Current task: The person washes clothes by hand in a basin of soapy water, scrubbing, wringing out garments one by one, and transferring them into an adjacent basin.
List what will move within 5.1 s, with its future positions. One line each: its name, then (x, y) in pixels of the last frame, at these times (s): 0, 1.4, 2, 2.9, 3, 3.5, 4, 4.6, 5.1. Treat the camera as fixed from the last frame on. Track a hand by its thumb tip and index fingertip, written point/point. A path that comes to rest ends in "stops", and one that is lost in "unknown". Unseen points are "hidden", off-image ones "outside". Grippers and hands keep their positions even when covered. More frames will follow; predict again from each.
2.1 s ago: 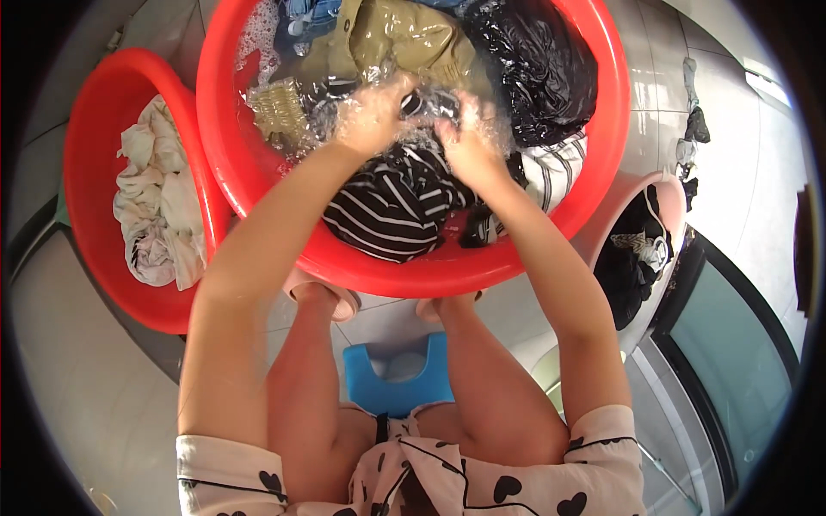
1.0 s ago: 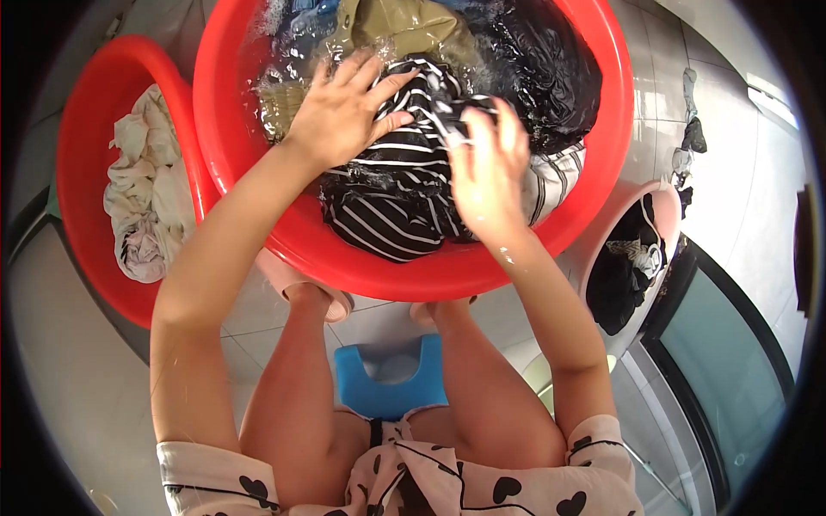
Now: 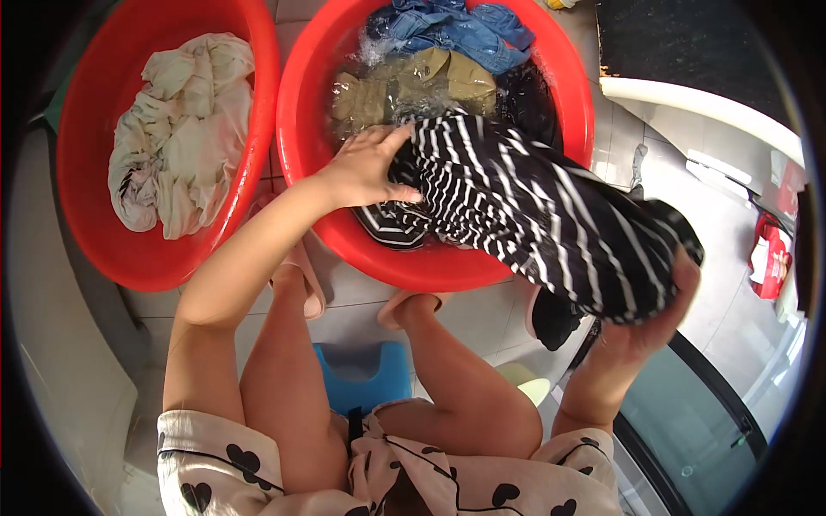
black garment with white stripes: (529, 213) (417, 159) (512, 203) (416, 166) (426, 165) (430, 180) (423, 164) (443, 155) (508, 174)
left hand: (411, 195)/(402, 130) (425, 144)/(431, 122) (430, 179)/(425, 111) (399, 127)/(411, 103) (403, 128)/(415, 102) (467, 164)/(451, 154) (395, 137)/(399, 88) (413, 105)/(440, 75) (408, 229)/(380, 125)
right hand: (652, 283)/(664, 232) (459, 142)/(475, 123) (621, 293)/(611, 222) (436, 157)/(442, 138) (445, 148)/(453, 132) (457, 131)/(441, 115) (446, 187)/(476, 148) (462, 149)/(468, 129) (677, 229)/(635, 180)

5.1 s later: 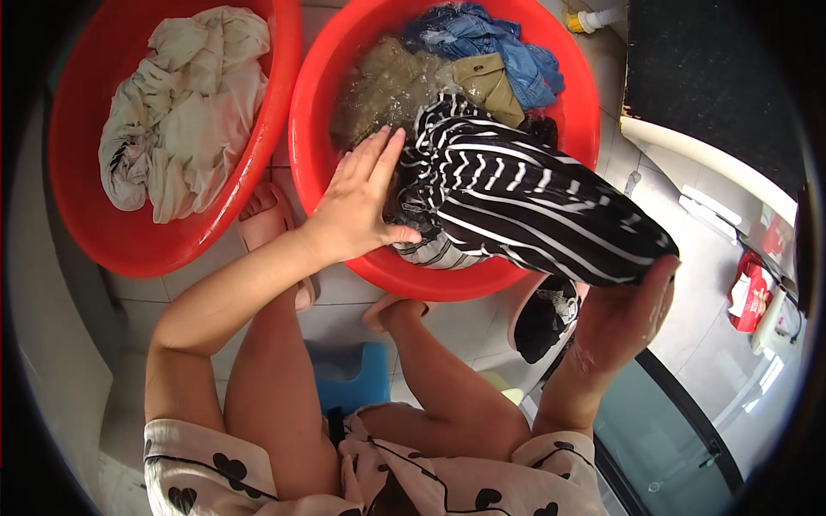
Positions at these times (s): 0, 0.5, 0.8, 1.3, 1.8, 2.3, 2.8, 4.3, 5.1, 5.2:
black garment with white stripes: (523, 200) (526, 198) (505, 154) (528, 208) (516, 229) (521, 220) (525, 214) (488, 237) (169, 157) (146, 157)
left hand: (408, 238)/(394, 130) (454, 161)/(441, 110) (472, 219)/(501, 199) (469, 281)/(502, 240) (467, 201)/(478, 186) (476, 273)/(489, 163) (498, 230)/(477, 162) (441, 189)/(460, 203) (79, 222)/(68, 198) (84, 228)/(68, 204)
right hand: (673, 270)/(642, 222) (653, 304)/(638, 261) (526, 184)/(474, 162) (574, 172)/(536, 124) (573, 229)/(550, 192) (543, 210)/(522, 185) (563, 214)/(547, 178) (492, 224)/(502, 196) (121, 156)/(143, 110) (116, 178)/(135, 126)

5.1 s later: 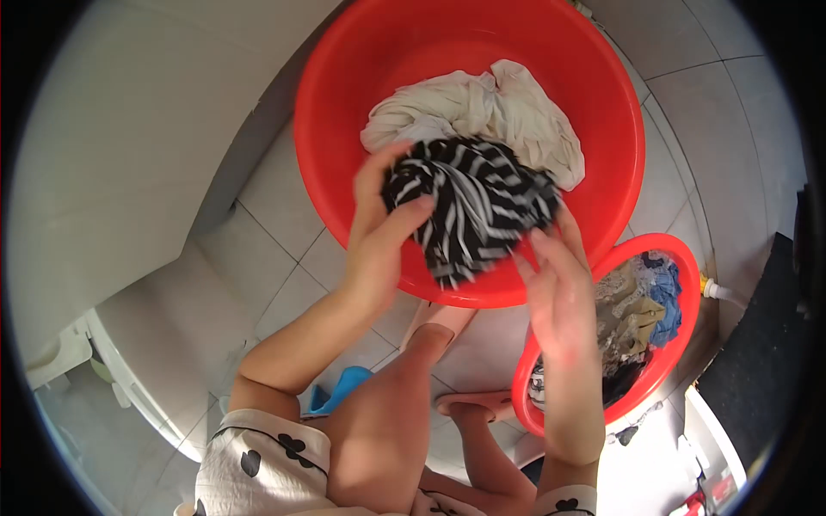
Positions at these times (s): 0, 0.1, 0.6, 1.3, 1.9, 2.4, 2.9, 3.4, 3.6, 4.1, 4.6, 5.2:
black garment with white stripes: (470, 204) (447, 177) stops
white garment with dark stripes and black trim: hidden hidden (554, 381) (547, 371) (551, 377) (598, 359) (568, 335) (585, 363) (588, 374) (597, 422) (558, 347) (567, 374)
left hand: (417, 196)/(403, 144) (407, 202)/(384, 141) (538, 313)/(567, 299) (575, 340)/(597, 322) (528, 371)/(532, 352) (612, 324)/(621, 320) (574, 313)/(588, 300) (574, 374)/(588, 373) (569, 391)/(587, 392) (585, 388)/(592, 386) (576, 326)/(602, 314) (603, 364)/(604, 356)
right hand: (540, 235)/(541, 193) (513, 234)/(521, 190) (564, 343)/(577, 319) (543, 351)/(581, 336) (567, 387)/(588, 371) (577, 381)/(593, 373) (561, 330)/(589, 322) (602, 360)/(588, 345) (587, 379)/(587, 365) (604, 459)/(610, 419) (568, 333)/(577, 331) (604, 350)/(596, 339)

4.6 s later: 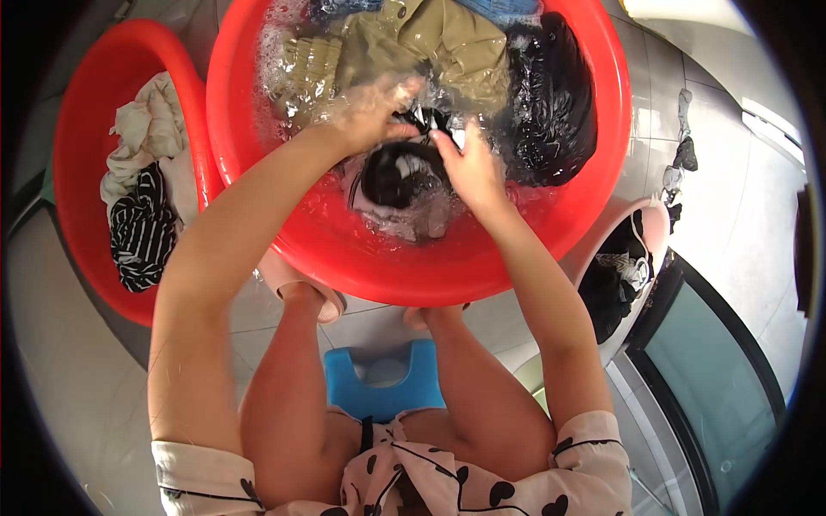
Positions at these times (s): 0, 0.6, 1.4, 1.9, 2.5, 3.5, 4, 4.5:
white garment with dark stripes and black trim: (403, 174) (409, 204) (462, 189) (405, 180) (429, 175) (436, 176) (400, 170) (396, 191)
left hand: (392, 130)/(402, 83) (445, 136)/(438, 124) (364, 160)/(388, 159) (402, 116)/(387, 114) (341, 101)/(357, 106) (428, 173)/(421, 131) (401, 119)/(394, 113) (427, 98)/(406, 108)
right hand: (408, 143)/(436, 123) (462, 108)/(432, 112) (550, 195)/(545, 167) (420, 156)/(451, 123) (520, 167)/(511, 142) (463, 166)/(483, 137) (432, 144)/(442, 110) (428, 130)/(400, 133)

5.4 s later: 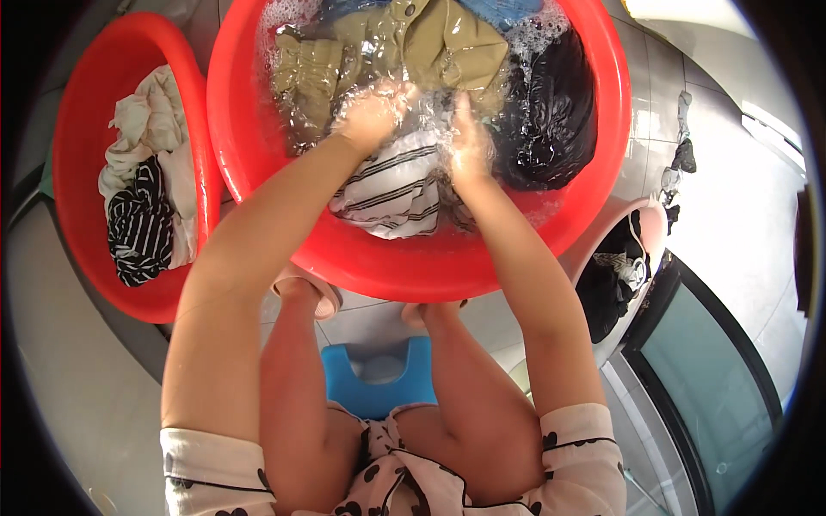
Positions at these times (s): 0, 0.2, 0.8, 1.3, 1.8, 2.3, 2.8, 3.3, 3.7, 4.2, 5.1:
white garment with dark stripes and black trim: (400, 181) (409, 175) (401, 174) (366, 177) (396, 173) (393, 194) (390, 187) (388, 178) (461, 202) (494, 190) (422, 129)
left hand: (401, 103)/(395, 81) (411, 94)/(408, 75) (482, 166)/(470, 158) (386, 117)/(377, 65) (397, 101)/(396, 79) (454, 128)/(440, 121) (395, 156)/(392, 97) (389, 119)/(391, 83) (341, 206)/(307, 148) (382, 174)/(397, 132) (422, 117)/(420, 63)
right hand: (454, 107)/(444, 110) (450, 99)/(453, 94) (464, 132)/(432, 125) (421, 139)/(425, 106) (436, 89)/(428, 85) (441, 105)/(419, 94) (414, 156)/(429, 93) (406, 110)/(416, 94) (648, 322)/(667, 180) (668, 228)/(659, 161) (460, 97)/(446, 85)

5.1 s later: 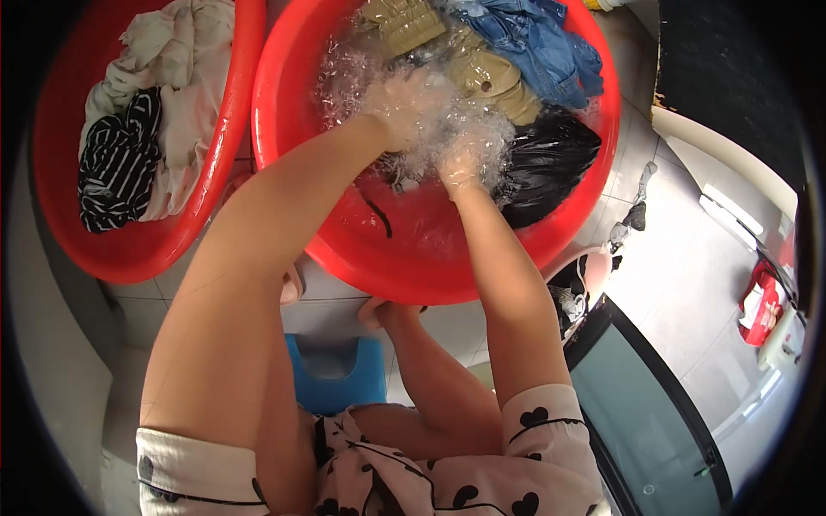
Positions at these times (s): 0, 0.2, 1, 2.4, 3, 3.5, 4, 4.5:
white garment with dark stripes and black trim: (426, 148) (423, 162) (453, 201) (414, 184) (407, 188) (402, 192) (415, 188) (392, 186)
left hand: (435, 139)/(448, 91) (424, 138)/(423, 99) (425, 127)/(444, 101) (456, 120)/(449, 105) (401, 108)/(402, 79) (468, 169)/(464, 146) (457, 152)/(444, 123) (415, 122)/(419, 82)
right hand: (465, 130)/(454, 115) (466, 151)/(475, 129) (487, 331)/(518, 263) (473, 129)/(450, 118) (432, 126)/(447, 110) (477, 138)/(450, 108) (476, 140)/(469, 140) (432, 125)/(455, 110)

